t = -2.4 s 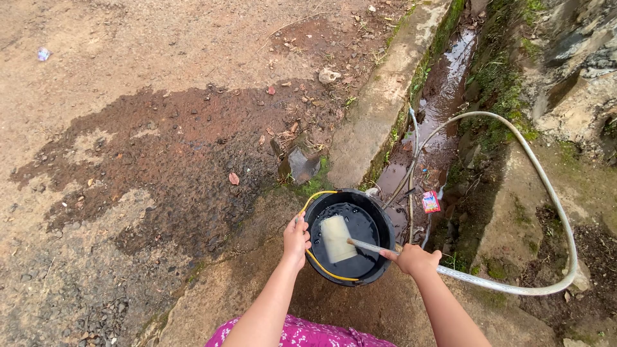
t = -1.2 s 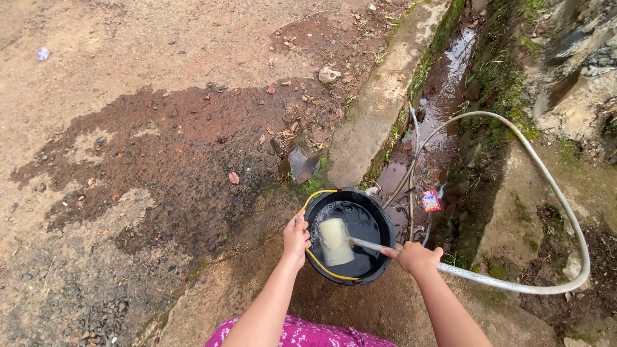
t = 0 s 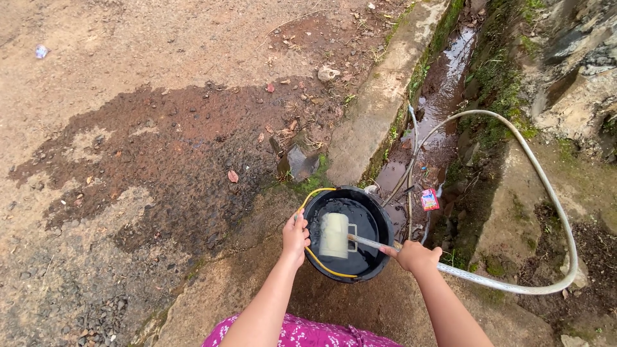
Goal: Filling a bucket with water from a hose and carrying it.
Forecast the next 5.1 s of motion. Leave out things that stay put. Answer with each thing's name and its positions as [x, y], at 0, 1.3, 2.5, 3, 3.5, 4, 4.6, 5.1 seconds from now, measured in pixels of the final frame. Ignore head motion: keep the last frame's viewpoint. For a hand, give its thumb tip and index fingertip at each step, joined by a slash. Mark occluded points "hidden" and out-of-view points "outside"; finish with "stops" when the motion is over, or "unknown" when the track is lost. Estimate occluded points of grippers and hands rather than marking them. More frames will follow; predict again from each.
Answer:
black bucket with yellow handle: [346, 233] [346, 233] [347, 233] [347, 232] [342, 232] [341, 234] [344, 232] [331, 238]
long grey-white water hose: [550, 188] [550, 188] [551, 189] [562, 185] [581, 186] [581, 178] [552, 140] [552, 140]
left hand: [300, 214]/[305, 209] [300, 214]/[305, 208] [301, 214]/[305, 208] [300, 216]/[304, 207] [298, 232]/[291, 216] [303, 235]/[292, 215] [331, 211]/[344, 215] [332, 216]/[344, 214]
right hand: [380, 248]/[408, 254] [381, 247]/[409, 255] [380, 251]/[409, 256] [418, 230]/[443, 249] [442, 241]/[460, 243] [441, 260]/[437, 254] [331, 224]/[326, 219] [330, 237]/[329, 235]

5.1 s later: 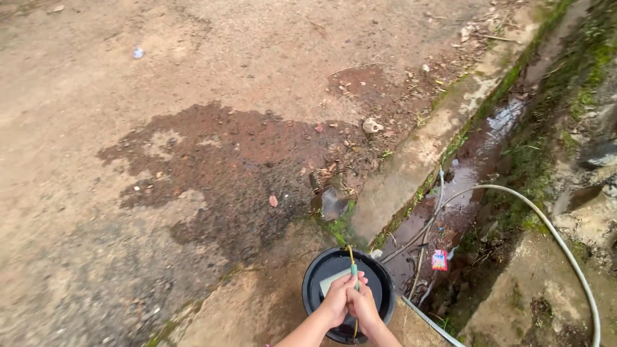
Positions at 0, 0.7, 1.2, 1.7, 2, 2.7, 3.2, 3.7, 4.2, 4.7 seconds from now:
black bucket with yellow handle: [348, 293] outside outside outside outside outside outside hidden hidden hidden
left hand: [354, 276]/[363, 276] [66, 313]/[108, 289] outside outside outside outside unknown
right hand: [348, 291]/[347, 289] [115, 346]/[119, 333] outside outside outside outside outside unknown

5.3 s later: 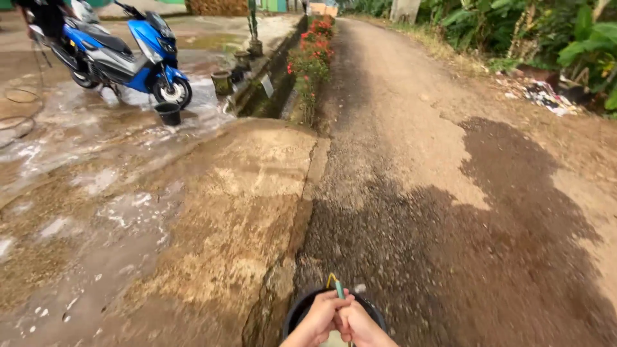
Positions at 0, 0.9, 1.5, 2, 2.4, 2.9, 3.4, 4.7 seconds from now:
black bucket with yellow handle: [334, 321] [342, 176] [351, 131] [356, 111] [356, 102] [361, 86] [363, 80] [367, 61]
left hand: [346, 300]/[349, 294] [350, 163]/[352, 163] [355, 121]/[357, 122] [360, 102]/[362, 103] [361, 98]/[362, 98] [365, 81]/[366, 82] [367, 71]/[367, 72] [368, 56]/[370, 57]
right hand: [343, 321]/[342, 316] [347, 175]/[347, 174] [353, 133]/[353, 132] [358, 115]/[359, 114] [359, 100]/[357, 102] [362, 86]/[362, 87] [364, 83]/[362, 83] [368, 64]/[365, 64]

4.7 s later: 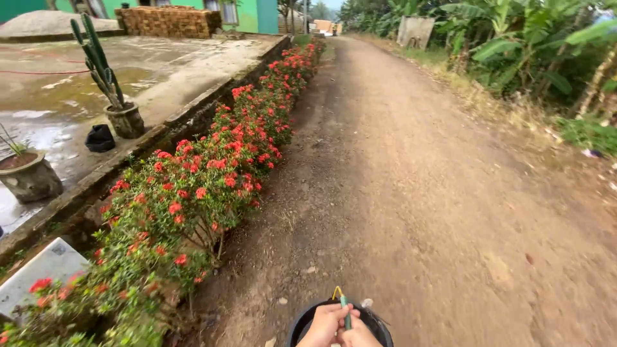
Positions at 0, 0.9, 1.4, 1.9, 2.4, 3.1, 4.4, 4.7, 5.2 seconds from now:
black bucket with yellow handle: [339, 327] [352, 176] [362, 137] [358, 121] [345, 101] [316, 85] [260, 71] [253, 63] [245, 62]
left hand: [348, 308]/[356, 312] [360, 165]/[363, 167] [366, 130]/[365, 132] [363, 110]/[363, 111] [346, 93]/[345, 95] [316, 80]/[316, 81] [259, 67]/[258, 69] [252, 61]/[251, 62] [245, 59]/[245, 60]
right hand: [344, 340]/[333, 320] [357, 180]/[352, 174] unknown

